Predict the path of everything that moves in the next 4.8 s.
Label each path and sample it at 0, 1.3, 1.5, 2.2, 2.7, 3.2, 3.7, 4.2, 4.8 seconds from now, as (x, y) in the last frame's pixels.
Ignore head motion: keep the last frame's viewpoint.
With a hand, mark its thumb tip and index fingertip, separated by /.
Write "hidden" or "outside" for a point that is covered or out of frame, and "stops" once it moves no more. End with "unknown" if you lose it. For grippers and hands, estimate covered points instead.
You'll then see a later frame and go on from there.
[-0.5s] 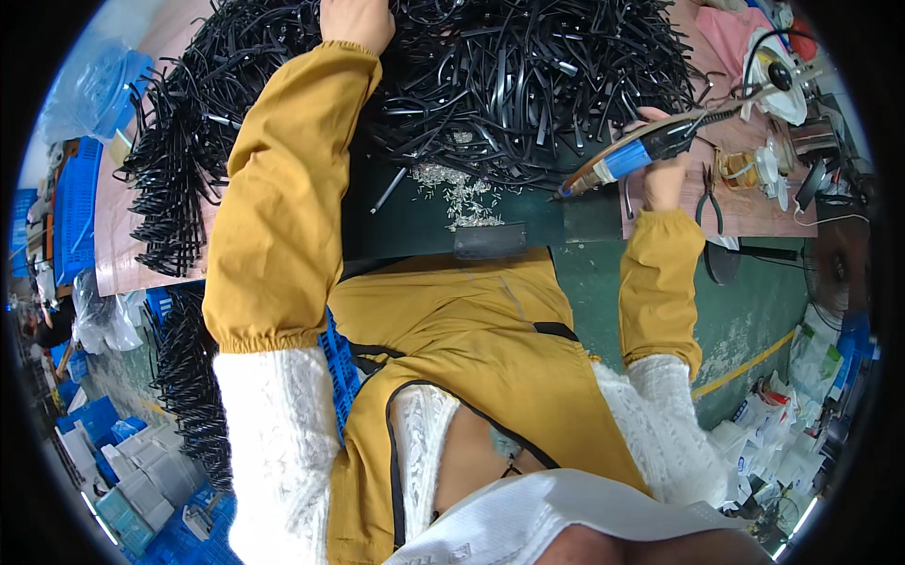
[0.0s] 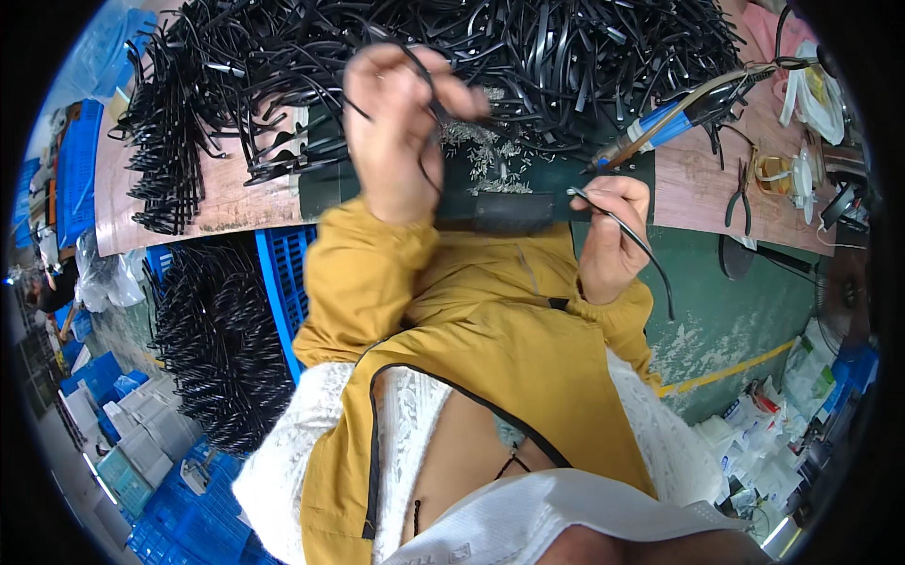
blue and black electric screwdriver: (665, 126) (665, 126) (665, 126) (665, 126) (665, 126) (670, 133) (644, 128) (619, 195) (635, 151)
black eyeglass front frame: (403, 113) (407, 218) (405, 217) (481, 278) (483, 277) (449, 245) (502, 289) (505, 288) (496, 288)
black eyeglass temple arm: (636, 240) hidden hidden (499, 287) (500, 287) (470, 242) (486, 288) (484, 288) (475, 280)
black eyeglass temple arm: hidden hidden hidden (566, 179) (533, 169) (499, 172) (467, 175) (462, 180) (453, 169)
left hand: (401, 69)/(401, 46) (411, 199)/(415, 156) (400, 186)/(418, 159) (503, 245)/(533, 242) (501, 245)/(531, 235) (468, 194)/(490, 170) (515, 242)/(528, 244) (518, 238)/(530, 236) (504, 233)/(528, 243)
right hand: (599, 215)/(587, 197) (428, 51)/(424, 26) (381, 5)/(391, 6) (527, 196)/(526, 184) (523, 196)/(519, 187) (700, 109)/(681, 75) (663, 88)/(639, 80) (626, 202)/(610, 156) (665, 139)/(628, 116)

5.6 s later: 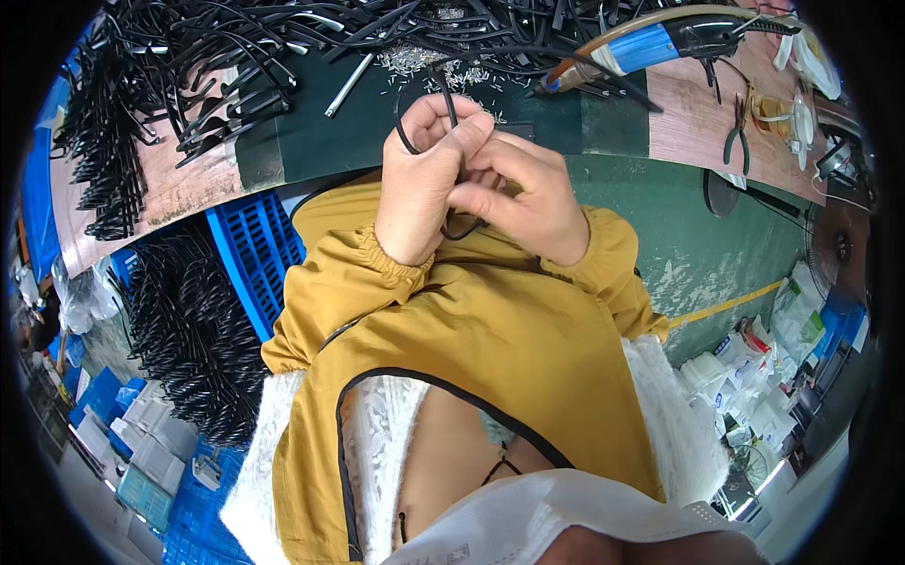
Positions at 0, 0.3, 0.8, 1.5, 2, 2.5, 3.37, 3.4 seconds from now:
blue and black electric screwdriver: (643, 49) (643, 49) (643, 49) (643, 49) (627, 49) (600, 68) (670, 66) (672, 63)
black eyeglass front frame: (452, 191) (400, 148) (441, 213) (487, 228) (486, 232) (474, 234) (186, 267) (181, 260)
black eyeglass temple arm: (452, 113) (578, 133) (570, 113) (556, 184) (550, 184) (540, 181) (245, 218) (242, 202)
black eyeglass temple arm: (403, 136) (367, 74) (510, 288) (552, 307) (551, 308) (543, 312) (165, 169) (157, 174)
left hand: (471, 112)/(473, 106) (356, 118)/(383, 107) (482, 219)/(435, 171) (481, 217)/(502, 184) (476, 223)/(504, 185) (470, 223)/(498, 190) (195, 253)/(175, 246) (194, 244)/(168, 237)
right hand: (457, 199)/(470, 171) (546, 131)/(553, 125) (506, 124)/(511, 118) (543, 162)/(527, 142) (677, 18)/outside (645, 38)/(573, 8) (715, 52)/(668, 27) (712, 49)/(668, 25)

